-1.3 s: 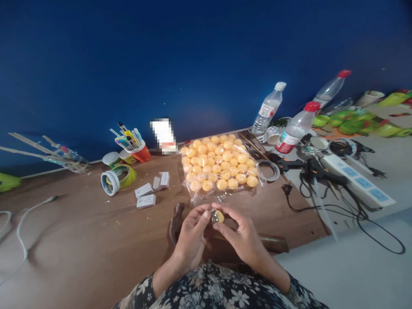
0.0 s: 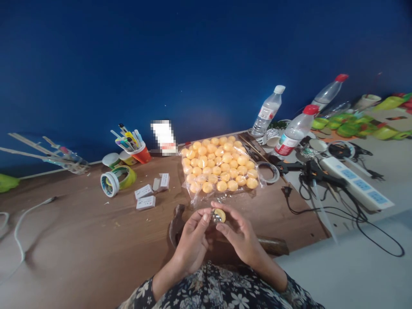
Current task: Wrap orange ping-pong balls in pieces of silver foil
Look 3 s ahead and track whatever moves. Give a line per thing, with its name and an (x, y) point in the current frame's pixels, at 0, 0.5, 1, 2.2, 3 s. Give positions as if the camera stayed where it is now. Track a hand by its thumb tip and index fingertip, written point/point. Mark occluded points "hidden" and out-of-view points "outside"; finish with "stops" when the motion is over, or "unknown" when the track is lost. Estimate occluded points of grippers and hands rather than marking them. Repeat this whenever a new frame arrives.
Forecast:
orange ping-pong ball with silver studs: (219, 216) (213, 217) (205, 215) (213, 222) (214, 223)
small silver piece: hidden hidden (219, 201) (213, 213) (212, 215)
left hand: (209, 214)/(214, 214) (207, 214)/(209, 204) (199, 213)/(201, 204) (209, 218)/(209, 211) (209, 218)/(209, 211)
right hand: (217, 224)/(214, 206) (231, 210)/(227, 192) (225, 202)/(223, 206) (223, 215)/(217, 215) (224, 218)/(214, 218)

